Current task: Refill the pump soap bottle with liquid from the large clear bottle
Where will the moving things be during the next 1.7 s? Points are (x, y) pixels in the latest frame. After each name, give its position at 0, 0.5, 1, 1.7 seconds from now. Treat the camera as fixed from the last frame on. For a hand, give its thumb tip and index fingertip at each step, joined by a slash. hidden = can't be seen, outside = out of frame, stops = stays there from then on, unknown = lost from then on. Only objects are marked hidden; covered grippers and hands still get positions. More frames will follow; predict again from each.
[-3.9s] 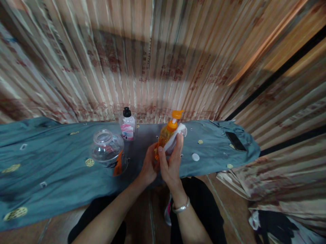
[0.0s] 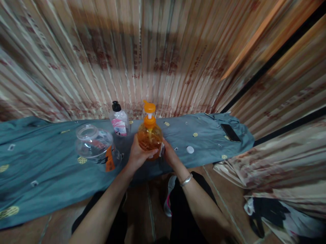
orange pump soap bottle: (150, 135) (143, 131) (144, 127) (159, 118)
white paper wipe: hidden (155, 158) (158, 153) (159, 153)
left hand: (158, 149)/(145, 135) (154, 144)/(139, 131) (155, 141)/(138, 130) unknown

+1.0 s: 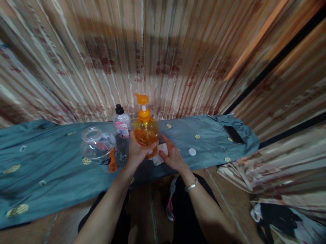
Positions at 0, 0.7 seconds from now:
orange pump soap bottle: (146, 129) (161, 120)
right hand: (158, 151)/(159, 136) (158, 137)/(164, 122)

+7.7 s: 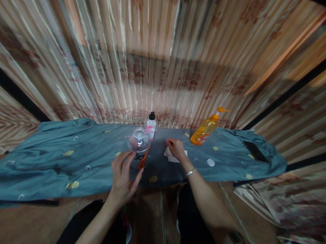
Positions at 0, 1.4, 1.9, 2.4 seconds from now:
clear bottle with pink label and black cap: (150, 127) (173, 163) (175, 170) (172, 167)
right hand: (166, 142)/(163, 142) (175, 150)/(177, 145) (184, 150)/(175, 150) (180, 150)/(173, 147)

